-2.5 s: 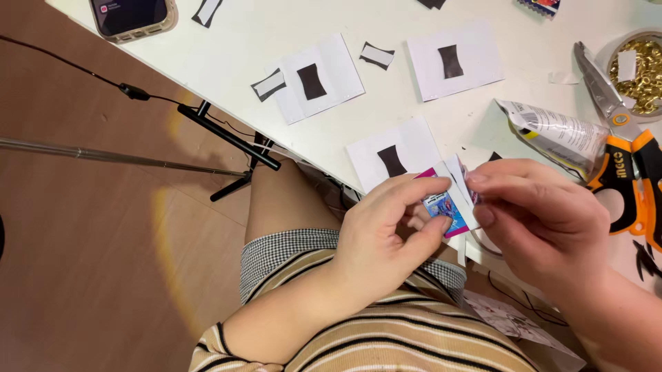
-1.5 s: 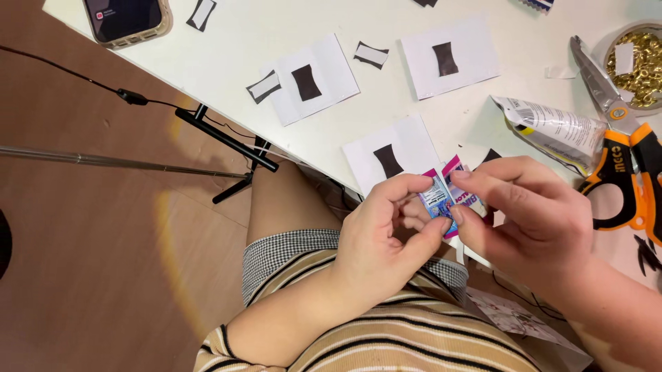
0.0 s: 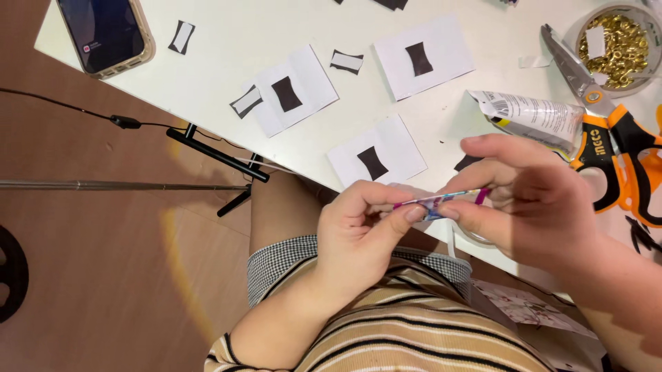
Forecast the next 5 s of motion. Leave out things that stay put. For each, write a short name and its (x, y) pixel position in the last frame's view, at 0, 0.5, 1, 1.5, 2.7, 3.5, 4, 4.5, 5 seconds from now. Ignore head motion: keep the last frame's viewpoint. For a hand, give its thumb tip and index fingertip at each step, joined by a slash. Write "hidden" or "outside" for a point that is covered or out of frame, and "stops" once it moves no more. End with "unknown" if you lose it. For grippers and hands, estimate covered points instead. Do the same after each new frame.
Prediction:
colorful printed paper pouch with magenta ends: (442, 203) (434, 210) (468, 194) (467, 241) (458, 257) (438, 244) (493, 233) (470, 225) (464, 207)
left hand: (417, 213)/(409, 202) (408, 219)/(401, 219) (424, 212)/(432, 212) (423, 223)/(434, 217) (417, 261)/(398, 254) (415, 228)/(412, 236) (314, 201)/(318, 200) (416, 230)/(426, 224) (432, 225)/(447, 212)
right hand: (451, 215)/(470, 148) (459, 217)/(475, 157) (444, 218)/(450, 209) (428, 243)/(444, 234) (471, 267)/(448, 253) (431, 249)/(433, 233) (500, 282)/(514, 251) (461, 253)/(465, 233) (461, 257)/(467, 195)

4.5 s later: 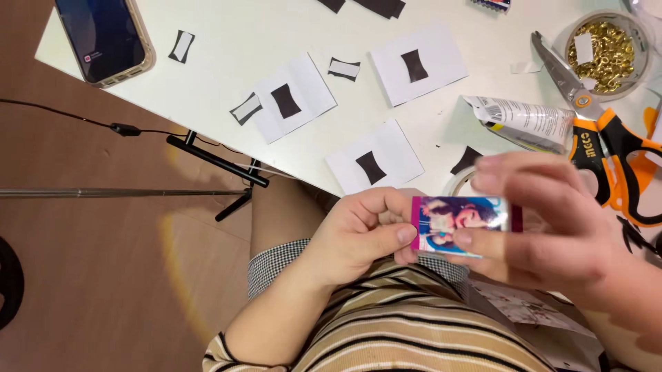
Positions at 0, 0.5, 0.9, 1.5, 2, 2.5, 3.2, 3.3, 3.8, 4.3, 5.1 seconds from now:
colorful printed paper pouch with magenta ends: (464, 226) (458, 209) (464, 221) (454, 251) (450, 247) (434, 209) (454, 197) (450, 196) (439, 200) (443, 200) (447, 191)
left hand: (413, 232)/(422, 226) (428, 226)/(442, 213) (424, 209)/(440, 209) (425, 224)/(441, 207) (423, 221)/(437, 211) (393, 209)/(390, 191) (405, 217)/(407, 202) (408, 220)/(404, 203) (403, 215)/(409, 203) (401, 209)/(405, 208) (408, 213)/(405, 208)
right hand: (457, 254)/(460, 234) (457, 257)/(461, 198) (453, 263)/(443, 188) (437, 252)/(444, 221) (439, 248)/(443, 221) (459, 245)/(469, 218) (453, 220)/(437, 181) (457, 215)/(443, 202) (450, 213)/(440, 208) (449, 218)/(447, 211) (453, 206)/(451, 201)

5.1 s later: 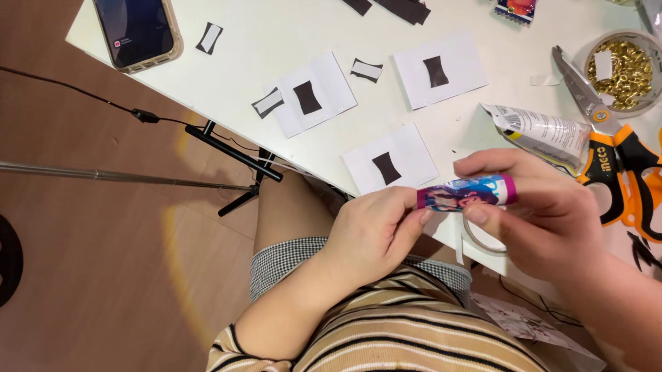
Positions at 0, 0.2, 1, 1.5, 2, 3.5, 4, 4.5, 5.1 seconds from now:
colorful printed paper pouch with magenta ends: (465, 193) (461, 200) (464, 252) (462, 271) (467, 246) (459, 222) (448, 244) (452, 230) (448, 217)
left hand: (425, 213)/(422, 207) (420, 214)/(419, 208) (437, 236)/(450, 241) (430, 231)/(440, 224) (435, 229)/(442, 231) (416, 211)/(408, 233) (418, 233)/(431, 215) (409, 217)/(427, 213) (415, 225)/(414, 219)
right hand: (471, 208)/(469, 204) (462, 221)/(460, 209) (444, 258)/(465, 221) (448, 270)/(451, 239) (458, 274)/(522, 224) (454, 235)/(454, 216) (470, 249)/(469, 212) (457, 254)/(468, 235) (455, 237)/(465, 223)

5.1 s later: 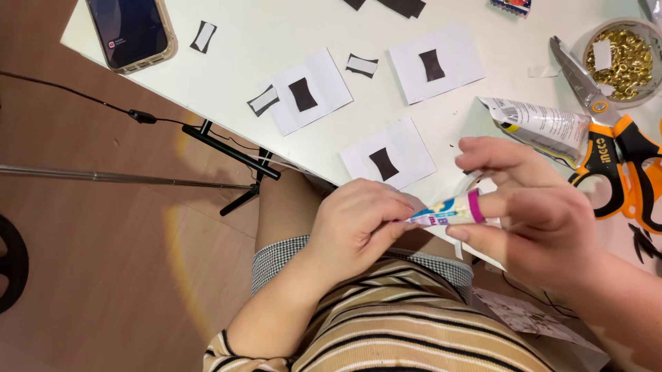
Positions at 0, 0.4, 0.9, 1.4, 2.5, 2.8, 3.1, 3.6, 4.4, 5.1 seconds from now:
colorful printed paper pouch with magenta ends: (447, 212) (395, 179) (385, 247) (428, 243) (444, 216) (443, 212) (454, 244) (447, 268) (460, 259) (492, 192)
left hand: (413, 220)/(412, 215) (343, 181)/(358, 181) (355, 224)/(368, 220) (382, 241)/(401, 235) (412, 220)/(415, 211) (408, 219)/(427, 216) (423, 234)/(444, 238) (428, 235)/(448, 230) (429, 248)/(431, 257) (205, 51)/(174, 31)
right hand: (454, 232)/(464, 218) (499, 237)/(496, 225) (482, 299)/(503, 275) (435, 291)/(424, 244) (449, 235)/(454, 223) (452, 239)/(458, 219) (447, 272)/(456, 225) (424, 278)/(435, 235) (457, 279)/(451, 227) (491, 198)/(479, 171)

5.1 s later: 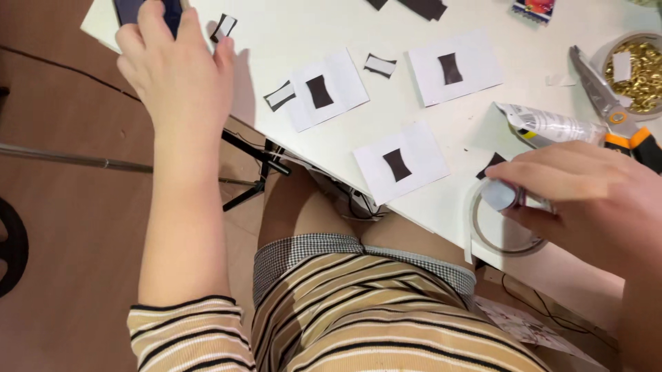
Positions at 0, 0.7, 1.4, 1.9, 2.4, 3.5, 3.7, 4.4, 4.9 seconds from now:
colorful printed paper pouch with magenta ends: (507, 194) (515, 199) (532, 202) (547, 205) stops
black hourglass paper cutout with white tape: (223, 28) (278, 40) (495, 179) (498, 184) (504, 175) (506, 176) (509, 175) (465, 162) (508, 188)
left hand: (223, 41)/(194, 18) (257, 62)/(263, 56) (472, 203)/(479, 194) (477, 198)/(483, 196) (487, 196)/(484, 190) (488, 194)/(487, 185) (491, 199)/(490, 184) (427, 180)/(430, 178) (484, 204)/(484, 202)
right hand: (504, 200)/(494, 173) (509, 206)/(506, 173) (491, 202)/(494, 187) (492, 193)/(489, 197) (498, 189)/(502, 187) (498, 188)/(502, 191) (498, 188)/(507, 192) outside (503, 198)/(511, 193)

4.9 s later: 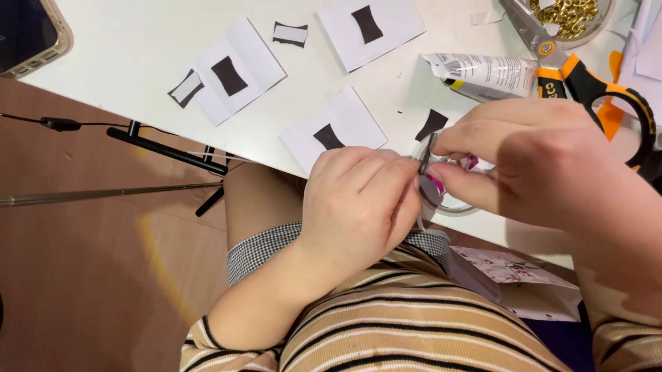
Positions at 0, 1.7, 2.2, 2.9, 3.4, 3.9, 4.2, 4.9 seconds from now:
colorful printed paper pouch with magenta ends: (453, 172) hidden (431, 127) (407, 150) (423, 153) (429, 154) (425, 152) (413, 140)
black hourglass paper cutout with white tape: (427, 154) (581, 51) (627, 43) (502, 165) (467, 195) (444, 184) hidden hidden
left hand: (413, 173)/(412, 171) (467, 160)/(466, 139) (414, 109)/(431, 69) (384, 110)/(396, 117) (384, 151)/(405, 95) (395, 125)/(432, 109) (396, 126)/(431, 116) (383, 117)/(411, 103)
right hand: (433, 163)/(442, 155) (617, 73)/(619, 60) (621, 88)/(615, 91) (543, 186)/(554, 157) (473, 221)/(469, 192) (462, 189)/(477, 200) (453, 187)/(439, 183) (448, 179)/(433, 153)

